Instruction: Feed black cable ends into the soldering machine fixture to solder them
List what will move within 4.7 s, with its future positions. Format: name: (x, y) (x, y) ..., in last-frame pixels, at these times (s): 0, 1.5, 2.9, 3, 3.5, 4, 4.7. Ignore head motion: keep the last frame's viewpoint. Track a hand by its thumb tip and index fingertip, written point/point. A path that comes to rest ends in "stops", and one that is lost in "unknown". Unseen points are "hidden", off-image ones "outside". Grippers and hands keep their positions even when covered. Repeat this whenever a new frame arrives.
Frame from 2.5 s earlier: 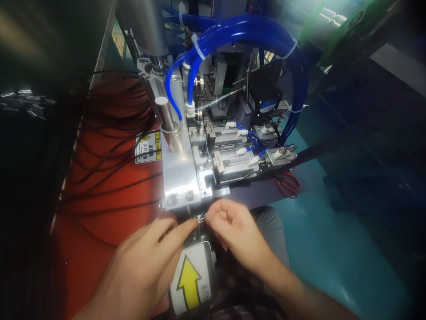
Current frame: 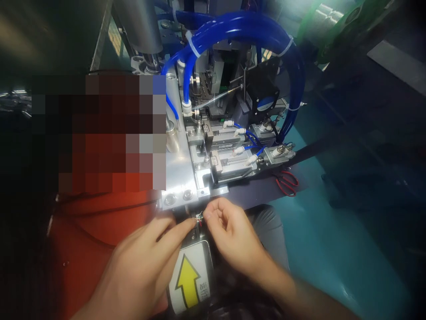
black cable with stripped end: (193, 221) (192, 222) (191, 220) (190, 221) (191, 223) (187, 221) (122, 251)
left hand: (170, 245)/(190, 223) (178, 238)/(192, 224) (164, 239)/(185, 224) (164, 241)/(186, 223) (166, 238)/(186, 224) (169, 237)/(190, 224) (110, 259)/(126, 248)
right hand: (205, 213)/(207, 222) (199, 223)/(203, 230) (202, 213)/(209, 225) stops

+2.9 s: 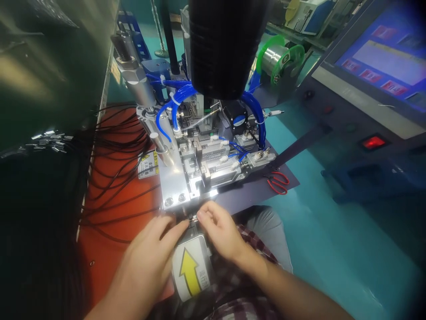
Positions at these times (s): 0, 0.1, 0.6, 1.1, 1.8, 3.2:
black cable with stripped end: (189, 220) (189, 221) (189, 222) (186, 221) (136, 246) (145, 238)
left hand: (168, 237)/(185, 224) (169, 239)/(186, 224) (169, 234)/(185, 224) (171, 234)/(189, 224) (128, 252)/(138, 246) (109, 276)/(133, 243)
right hand: (198, 213)/(205, 223) (199, 211)/(204, 223) (195, 211)/(204, 222) (199, 211)/(206, 224) (198, 211)/(204, 224) (227, 247)/(230, 262)

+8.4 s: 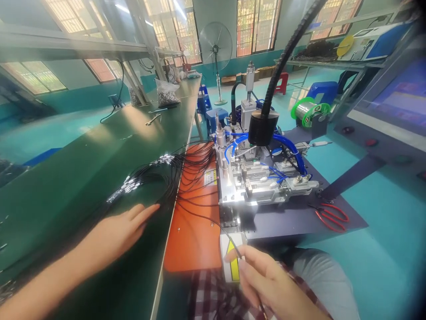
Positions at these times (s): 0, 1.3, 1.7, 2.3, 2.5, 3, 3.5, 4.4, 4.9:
black cable with stripped end: (245, 268) (248, 294) (248, 296) (244, 282) (242, 277) (235, 246) (240, 235) (237, 226) (238, 229)
bundle of black cables: (163, 203) (159, 192) (167, 198) (167, 195) (170, 190) (172, 188) stops
left hand: (143, 226)/(156, 209) (163, 192)/(158, 187) (174, 209)/(159, 193) (173, 213)/(168, 204) (175, 200)/(168, 190) (246, 251)/(242, 259) (249, 239)/(240, 237) (237, 224)/(237, 229) (234, 225)/(236, 229)
right hand: (231, 258)/(224, 265) (246, 287)/(239, 299) (244, 290)/(239, 304) unknown

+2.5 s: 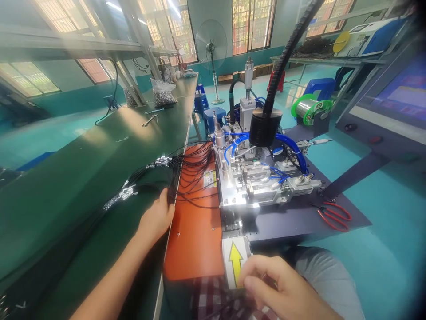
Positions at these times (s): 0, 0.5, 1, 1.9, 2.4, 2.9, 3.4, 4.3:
black cable with stripped end: (248, 286) (239, 253) (243, 241) (240, 231) (241, 234) (242, 232) (233, 228) (235, 233)
left hand: (174, 204)/(167, 194) (250, 259)/(246, 266) (254, 245)/(244, 242) (240, 229)/(240, 234) (237, 230)/(239, 234) (238, 233)/(237, 234) (229, 226)/(234, 241) (233, 229)/(236, 245)
right hand: (245, 284)/(242, 293) (252, 247)/(247, 242) (249, 241)/(250, 247) (254, 228)/(241, 224) (257, 238)/(247, 234) (254, 238)/(248, 232) (245, 231)/(236, 220) (246, 232)/(241, 235)

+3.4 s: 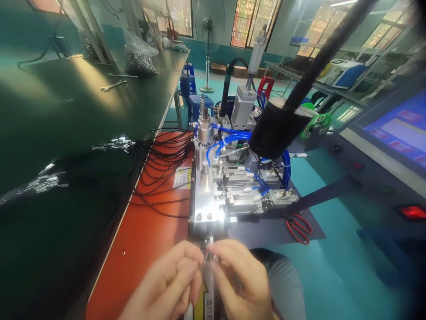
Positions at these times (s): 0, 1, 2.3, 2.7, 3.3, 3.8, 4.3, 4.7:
black cable with stripped end: (202, 260) (204, 265) (209, 276) (208, 279) (204, 269) (203, 266) (205, 271) (209, 289)
left hand: (198, 258)/(201, 273) (203, 262)/(203, 278) (216, 275)/(216, 276) (207, 277)/(201, 282) (210, 267)/(201, 274) (210, 263)/(199, 279) (211, 270)/(198, 283) (217, 286)/(203, 297)
right hand: (218, 264)/(209, 251) (219, 264)/(212, 270) (219, 274)/(218, 287) (220, 281)/(218, 293) (211, 271)/(211, 284) (209, 265)/(212, 271) (209, 271)/(214, 277) (210, 283)/(216, 285)

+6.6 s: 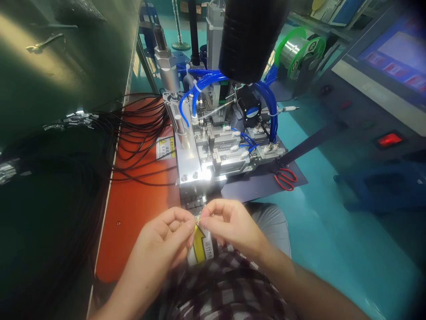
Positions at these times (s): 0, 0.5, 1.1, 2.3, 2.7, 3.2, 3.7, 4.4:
black cable with stripped end: (196, 221) (198, 224) (201, 230) (202, 232) (202, 232) (201, 227) stops
left hand: (199, 218)/(194, 231) (199, 217)/(196, 232) (206, 226)/(197, 238) (206, 227)/(198, 240) (206, 227)/(197, 241) (207, 222)/(196, 237) (202, 218)/(197, 230) (202, 217)/(196, 229)

